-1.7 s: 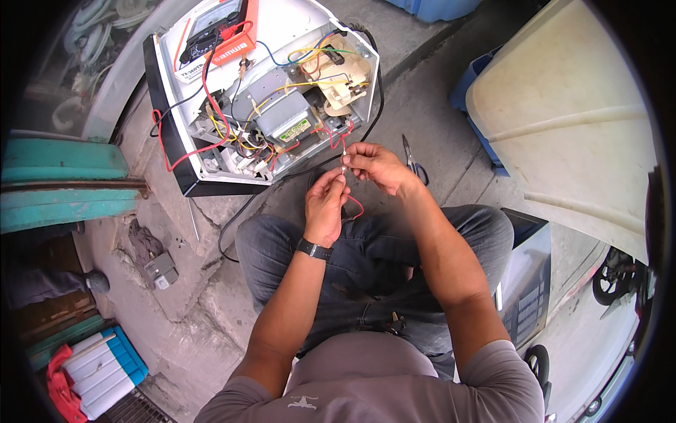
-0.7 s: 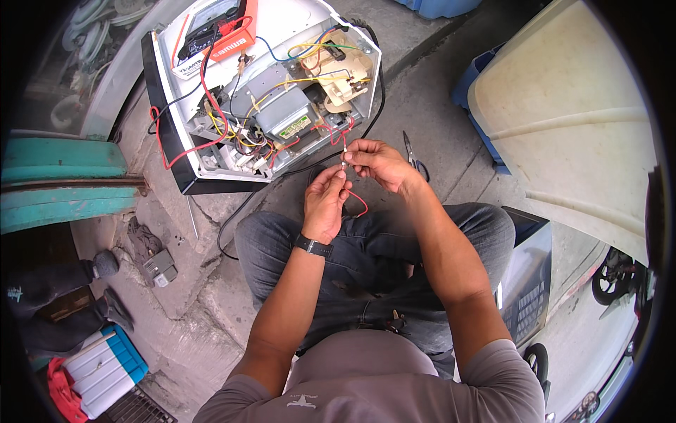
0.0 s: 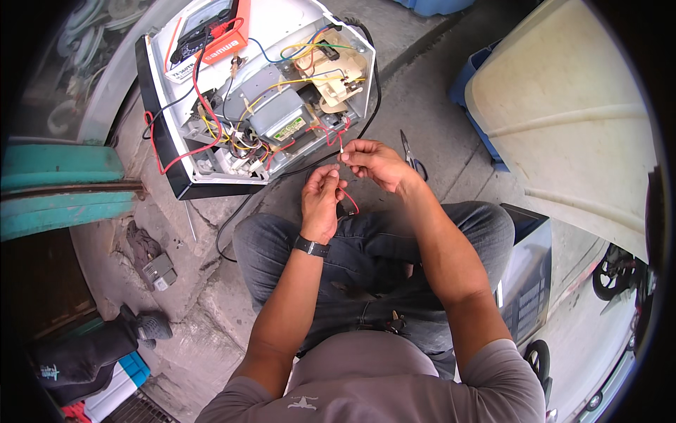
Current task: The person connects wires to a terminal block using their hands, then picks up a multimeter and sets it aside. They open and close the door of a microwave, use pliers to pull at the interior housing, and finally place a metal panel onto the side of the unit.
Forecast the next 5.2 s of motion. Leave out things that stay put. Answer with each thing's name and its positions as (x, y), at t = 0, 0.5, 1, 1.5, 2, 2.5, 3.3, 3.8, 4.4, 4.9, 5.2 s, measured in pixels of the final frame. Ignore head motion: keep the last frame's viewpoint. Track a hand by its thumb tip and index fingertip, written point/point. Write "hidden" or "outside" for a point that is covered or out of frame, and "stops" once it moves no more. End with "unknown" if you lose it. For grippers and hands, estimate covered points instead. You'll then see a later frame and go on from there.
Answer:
short red wire with metal terminal: (350, 198) (352, 185) (351, 184) (351, 183) (351, 195) (356, 199) (350, 198) (359, 194) (359, 193) (349, 201) (337, 201)

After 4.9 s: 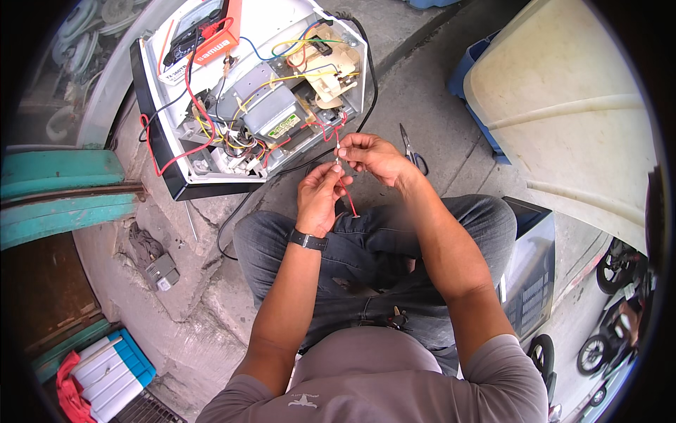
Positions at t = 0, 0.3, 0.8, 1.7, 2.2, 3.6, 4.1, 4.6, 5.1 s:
short red wire with metal terminal: (349, 197) (336, 197) (333, 200) (338, 209) hidden (340, 208) (340, 199) (351, 191) (351, 187)

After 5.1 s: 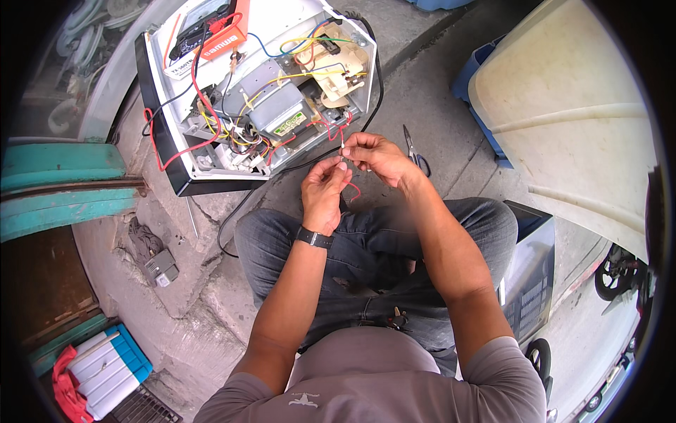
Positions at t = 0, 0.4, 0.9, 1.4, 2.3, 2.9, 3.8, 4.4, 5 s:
short red wire with metal terminal: (354, 187) (355, 186) (355, 195) (351, 201) (344, 202) (341, 215) (336, 222) (344, 206) (350, 192)
left hand: (343, 165)/(341, 158) (342, 163)/(341, 158) (338, 158)/(339, 158) (338, 163)/(337, 163) (341, 166)/(344, 163) (334, 187)/(345, 176) (332, 193)/(342, 187) (334, 179)/(339, 173) (340, 165)/(342, 161)
right hand: (343, 154)/(344, 153) (343, 153)/(344, 153) (342, 153)/(343, 152) (341, 154)/(341, 152) (354, 159)/(345, 144) (356, 160)/(355, 156) (345, 196)/(342, 188) (362, 146)/(358, 142) (347, 151)/(349, 132)

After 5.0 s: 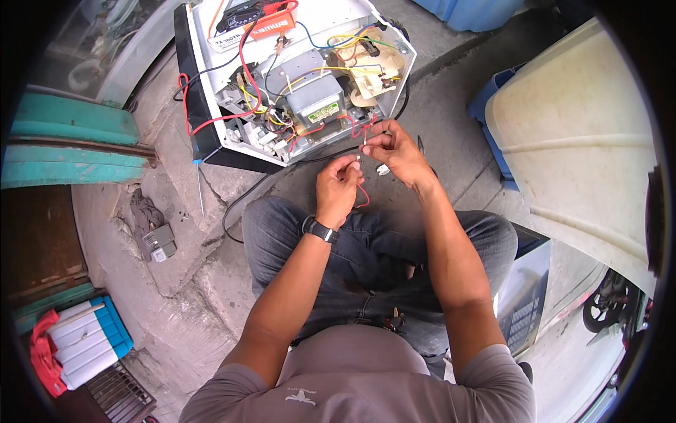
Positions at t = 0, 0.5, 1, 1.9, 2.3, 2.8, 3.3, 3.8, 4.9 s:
right hand: (367, 150)/(370, 133) (367, 152)/(369, 143) (368, 152)/(369, 143) (367, 153)/(368, 143) (366, 152)/(367, 142) (366, 153)/(367, 141) (365, 152)/(367, 142) (366, 153)/(367, 141) (402, 168)/(409, 172)

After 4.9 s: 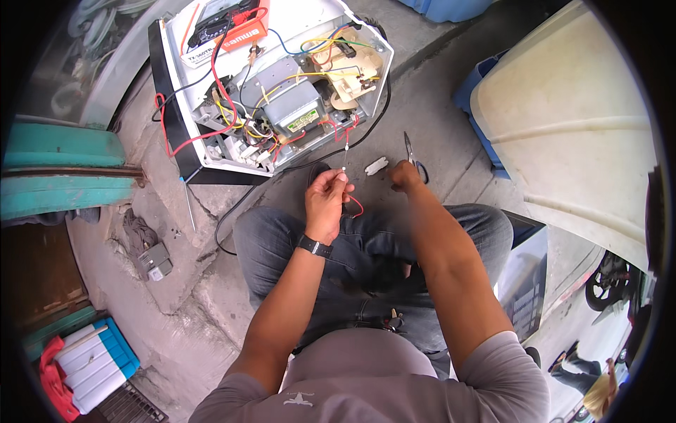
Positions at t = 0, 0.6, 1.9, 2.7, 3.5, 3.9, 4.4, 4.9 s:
red lead with fuse end: (346, 144) (350, 145) (339, 134) stops
white plastic fuse holder: (376, 166) (372, 152) (395, 186) (411, 185) (411, 184) (410, 186) (410, 182) (401, 178)
right hand: (385, 166)/(392, 169) (374, 160)/(380, 161) (345, 153)/(350, 144) (341, 155)/(341, 147) (341, 156)/(338, 150) (344, 155)/(338, 152) (342, 157)/(336, 155) (342, 154)/(337, 146)

